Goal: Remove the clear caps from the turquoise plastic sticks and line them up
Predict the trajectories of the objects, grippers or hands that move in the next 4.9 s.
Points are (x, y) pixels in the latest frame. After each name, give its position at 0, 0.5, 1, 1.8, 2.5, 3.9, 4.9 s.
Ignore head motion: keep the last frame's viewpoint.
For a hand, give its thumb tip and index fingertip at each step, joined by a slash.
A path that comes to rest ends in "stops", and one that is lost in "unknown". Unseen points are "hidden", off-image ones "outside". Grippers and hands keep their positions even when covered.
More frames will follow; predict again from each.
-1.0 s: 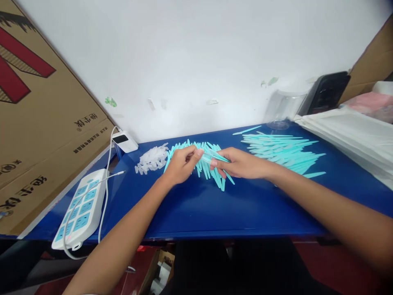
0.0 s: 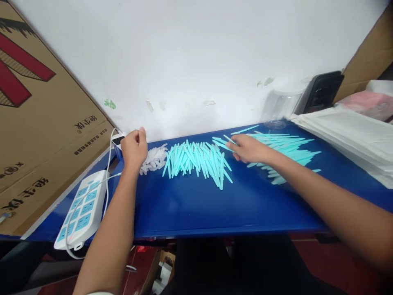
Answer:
bunch of turquoise plastic sticks: (225, 143) (225, 146) (209, 152) (209, 152) hidden hidden hidden
left hand: (146, 129)/(144, 144) (157, 146)/(151, 152) (200, 152)/(200, 149) (199, 152)/(198, 156) (153, 147)/(152, 149) (164, 145)/(162, 146) (167, 145)/(166, 147)
right hand: (226, 144)/(234, 150) (218, 149)/(231, 163) (214, 157)/(221, 167) (214, 156)/(221, 162) (249, 136)/(248, 134) (258, 134)/(258, 135) (255, 145)/(260, 143)

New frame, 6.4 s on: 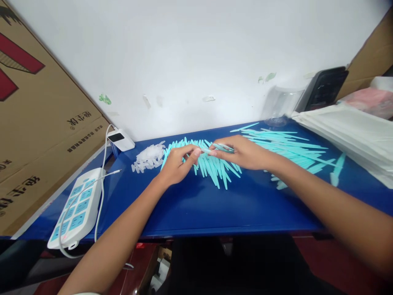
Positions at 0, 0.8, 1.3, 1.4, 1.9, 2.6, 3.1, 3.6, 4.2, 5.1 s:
bunch of turquoise plastic sticks: (217, 149) (212, 153) (214, 157) (215, 158) (214, 155) (228, 141) (232, 141) (214, 147) (213, 146) (211, 135)
left hand: (200, 151)/(203, 156) (204, 152)/(202, 160) (210, 157)/(206, 161) (210, 157)/(206, 161) (190, 143)/(186, 148) (164, 139)/(161, 140) (152, 143)/(149, 145) (187, 145)/(187, 141) (199, 149)/(196, 156) (187, 142)/(185, 149)
right hand: (210, 154)/(219, 158) (210, 155)/(211, 161) (210, 160)/(216, 168) (209, 161)/(214, 169) (213, 158)/(220, 165) (220, 142)/(228, 154) (231, 148)/(238, 152) (223, 154)/(226, 159) (224, 148)/(219, 149) (224, 135)/(228, 141)

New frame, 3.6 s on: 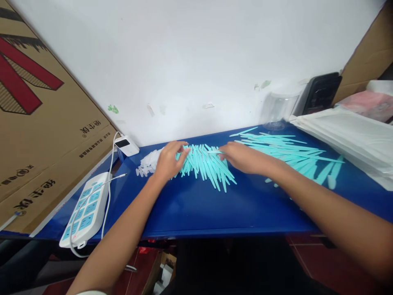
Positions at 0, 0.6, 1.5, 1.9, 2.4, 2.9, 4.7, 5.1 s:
bunch of turquoise plastic sticks: (214, 152) (212, 151) (210, 140) (214, 149) (216, 146) (225, 145) hidden hidden
left hand: (188, 149)/(188, 146) (199, 154)/(196, 160) (188, 147)/(186, 154) (200, 153)/(200, 161) (195, 152)/(192, 160) (191, 152)/(187, 160) (164, 145)/(162, 146) (166, 146)/(164, 148)
right hand: (222, 158)/(225, 163) (223, 152)/(218, 153) (222, 140)/(227, 146) (210, 161)/(224, 166) (211, 154)/(225, 156) (221, 148)/(228, 153) unknown

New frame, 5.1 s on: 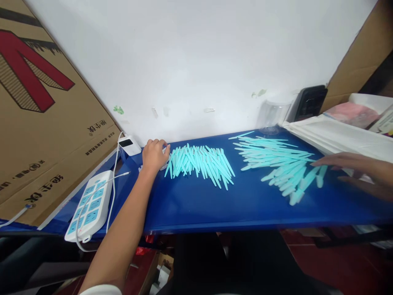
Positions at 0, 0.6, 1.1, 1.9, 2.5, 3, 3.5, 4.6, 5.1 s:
bunch of turquoise plastic sticks: (302, 180) (286, 184) (269, 179) (225, 147) (211, 151) (212, 155) (213, 159) (216, 146) (212, 149)
left hand: (168, 146)/(166, 148) (169, 147)/(168, 149) (170, 147)/(169, 150) (192, 147)/(192, 156) (190, 144)/(185, 156) (187, 143)/(192, 143) (198, 153)/(195, 156) (195, 147)/(195, 153) (201, 150)/(200, 153)
right hand: (327, 176)/(312, 167) (296, 187)/(285, 172) (280, 184)/(279, 180) (237, 154)/(243, 157) (221, 157)/(234, 161) unknown

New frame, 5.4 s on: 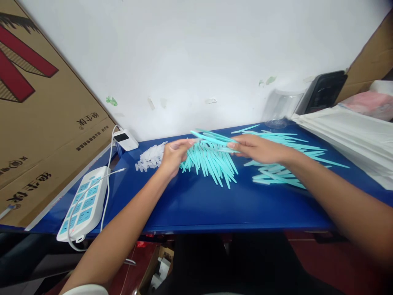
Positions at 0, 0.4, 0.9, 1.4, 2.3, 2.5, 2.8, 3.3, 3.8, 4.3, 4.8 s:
bunch of turquoise plastic sticks: (217, 142) (220, 133) (209, 145) (222, 132) (211, 150) (211, 149) (213, 148) (231, 126) (226, 135) (212, 149) (214, 154)
handful of clear plastic caps: (179, 150) (179, 150) (196, 156) (180, 154) (194, 158) (194, 158) (194, 156) hidden hidden hidden hidden
left hand: (192, 141)/(191, 143) (182, 140)/(181, 146) (214, 151)/(208, 164) (181, 144)/(181, 148) (213, 155)/(200, 165) (213, 153)/(204, 165) (208, 151)/(205, 162) (171, 141)/(167, 148) (158, 147)/(156, 150) (189, 140)/(189, 144) (202, 149)/(203, 148)
right hand: (228, 146)/(236, 152) (224, 139)/(236, 148) (217, 148)/(228, 156) (225, 138)/(236, 148) (220, 156)/(225, 160) (221, 155)/(226, 159) (226, 150)/(231, 155) (238, 133)/(239, 140) (233, 140)/(240, 146) (224, 153)/(238, 161) (222, 160)/(238, 167)

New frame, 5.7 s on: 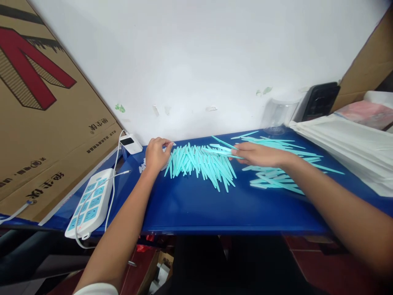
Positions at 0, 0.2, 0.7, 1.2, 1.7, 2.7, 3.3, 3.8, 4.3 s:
bunch of turquoise plastic sticks: (224, 150) (225, 151) (226, 152) (231, 155) (227, 162) hidden hidden hidden hidden
left hand: (172, 143)/(172, 146) (170, 144)/(170, 146) (159, 147)/(159, 147) (159, 147)/(158, 147) (160, 147)/(159, 147) (158, 148)/(159, 147) (171, 144)/(170, 140) (174, 145)/(174, 142) (176, 146)/(177, 144)
right hand: (229, 152)/(233, 160) (226, 156)/(236, 161) (233, 155)/(236, 161) (234, 156)/(229, 155) (226, 159)/(225, 153) (227, 156)/(223, 159) (255, 143)/(261, 136) (253, 149)/(257, 145) (252, 142)/(259, 144)

